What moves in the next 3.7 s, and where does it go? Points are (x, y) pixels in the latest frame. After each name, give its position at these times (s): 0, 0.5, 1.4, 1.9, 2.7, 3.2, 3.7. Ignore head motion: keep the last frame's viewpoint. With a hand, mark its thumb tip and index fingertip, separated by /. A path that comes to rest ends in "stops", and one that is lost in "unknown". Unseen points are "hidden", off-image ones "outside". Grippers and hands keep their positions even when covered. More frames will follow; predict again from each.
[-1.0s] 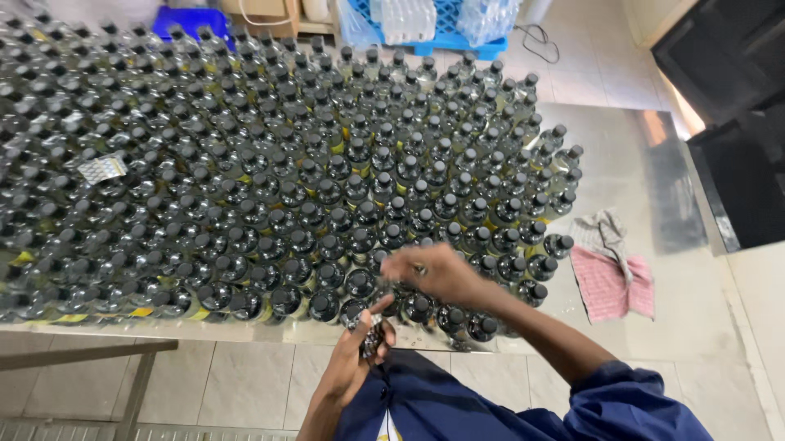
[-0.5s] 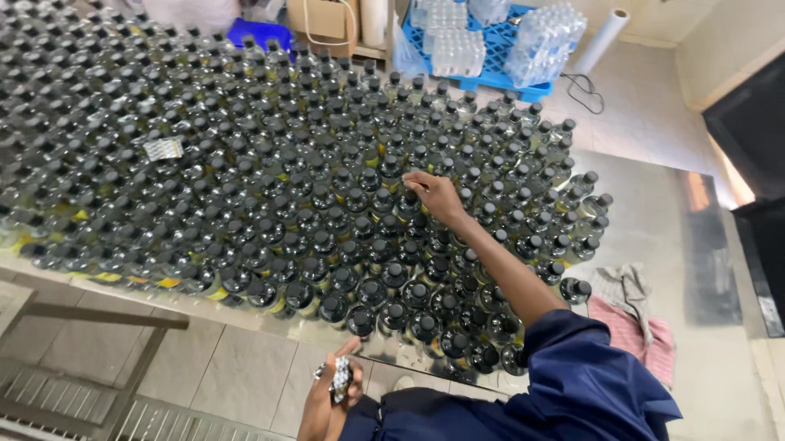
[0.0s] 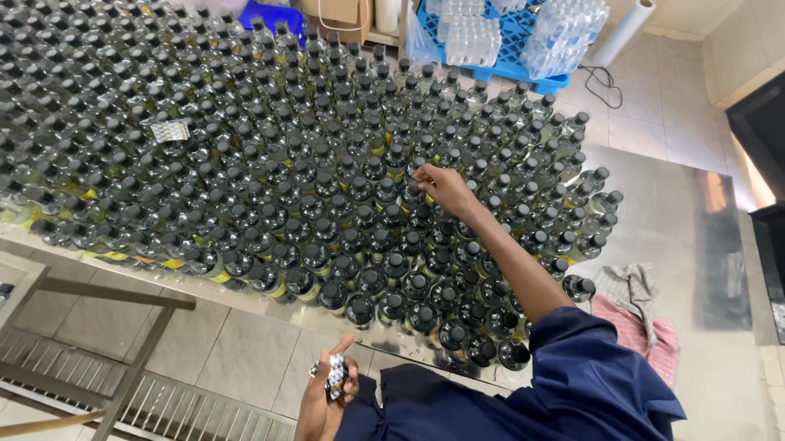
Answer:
bunch of silver holographic stickers: (335, 375) (317, 366) (310, 349) (356, 329) (361, 331) (325, 335) (321, 334)
small silver seal sticker: hidden hidden hidden hidden (408, 273) (447, 195) (449, 201)
left hand: (325, 351)/(350, 337) (307, 341)/(335, 330) (303, 323)/(333, 315) (357, 311)/(375, 339) (362, 306)/(389, 300) (320, 309)/(348, 304) (315, 309)/(343, 302)
right hand: (422, 184)/(414, 178) (423, 177)/(417, 170) (418, 194)/(418, 179) (370, 320)/(352, 305) (418, 264)/(414, 266) (451, 193)/(447, 183) (455, 203)/(455, 191)

